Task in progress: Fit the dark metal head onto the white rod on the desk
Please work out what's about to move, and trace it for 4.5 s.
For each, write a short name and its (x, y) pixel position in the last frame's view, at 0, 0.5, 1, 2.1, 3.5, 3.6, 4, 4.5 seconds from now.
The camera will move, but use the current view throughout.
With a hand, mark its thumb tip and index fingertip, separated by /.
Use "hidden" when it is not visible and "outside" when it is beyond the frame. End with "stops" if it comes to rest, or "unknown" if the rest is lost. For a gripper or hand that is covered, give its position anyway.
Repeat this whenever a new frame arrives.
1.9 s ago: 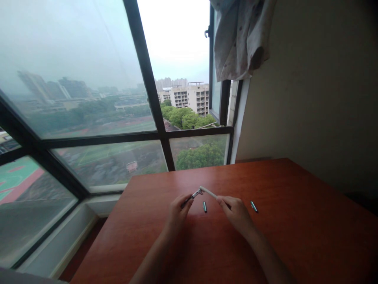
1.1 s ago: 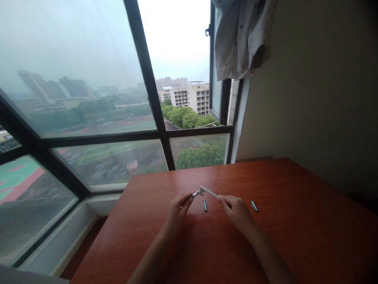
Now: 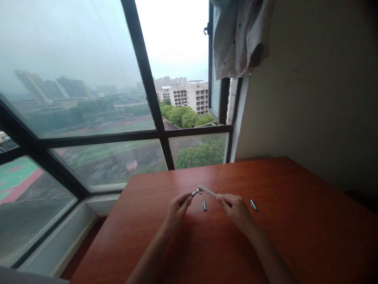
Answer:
white rod-like toothbrush: (216, 196) (215, 195) (211, 198) (212, 197) (209, 201) (209, 202) (210, 204) (213, 201)
right hand: (218, 198)/(214, 202) (218, 197)/(215, 202) (213, 199)/(209, 207) (215, 198)/(211, 208) (211, 201)/(206, 210) (211, 200)/(206, 210) (211, 200)/(204, 210) (213, 198)/(207, 206)

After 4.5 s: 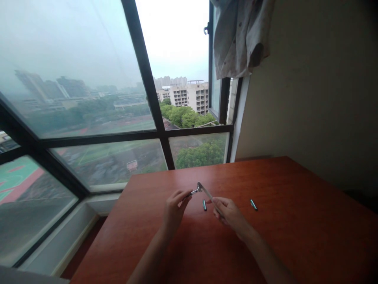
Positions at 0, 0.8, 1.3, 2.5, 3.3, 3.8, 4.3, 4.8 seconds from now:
right hand: (214, 198)/(207, 205) (217, 201)/(213, 201) (218, 200)/(214, 199) (216, 203)/(212, 203) (217, 203)/(212, 202) (218, 200)/(215, 199) (217, 201)/(213, 200) (213, 199)/(206, 207)

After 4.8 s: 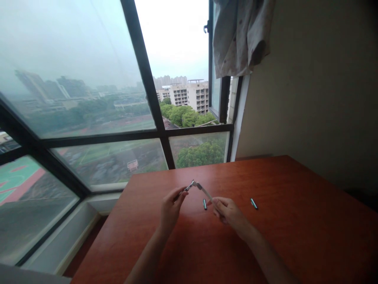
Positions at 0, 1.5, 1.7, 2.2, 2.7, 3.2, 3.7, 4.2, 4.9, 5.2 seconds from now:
dark metal razor handle: (184, 191) (187, 194) (189, 198) (196, 203) stops
left hand: (187, 193)/(189, 190) (190, 194)/(191, 192) (192, 195)/(193, 193) (198, 199)/(198, 198) (201, 201)/(202, 198) stops
right hand: (213, 198)/(206, 206) (212, 199)/(206, 204) (212, 200)/(208, 199) (215, 200)/(209, 197) (213, 201)/(208, 201) (216, 198)/(210, 196) stops

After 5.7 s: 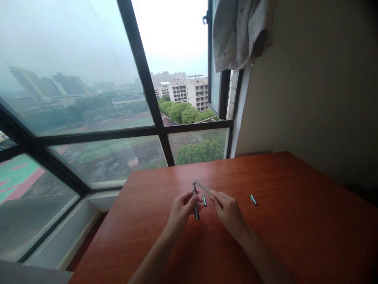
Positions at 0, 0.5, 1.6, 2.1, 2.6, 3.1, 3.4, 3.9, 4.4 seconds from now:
dark metal razor handle: (196, 200) (193, 199) (185, 190) (186, 189) (187, 192) (188, 193) (186, 191) (181, 188) (186, 190)
white rod-like toothbrush: (210, 193) (210, 194) (213, 191) (212, 191) (213, 191) (213, 191) (212, 195) (209, 204) (211, 201)
left hand: (200, 196)/(199, 194) (198, 196)/(198, 192) (187, 192)/(191, 188) (188, 192)/(191, 191) (190, 194)/(193, 195) (190, 194)/(192, 194) (191, 194)/(193, 191) (186, 190)/(188, 186) (189, 193)/(192, 188)
right hand: (212, 197)/(206, 195) (213, 197)/(207, 196) (215, 195)/(210, 193) (215, 196)/(209, 194) (217, 194)/(211, 193) (216, 195)/(210, 194) (213, 195)/(207, 200) (210, 198)/(204, 209) (211, 195)/(204, 203)

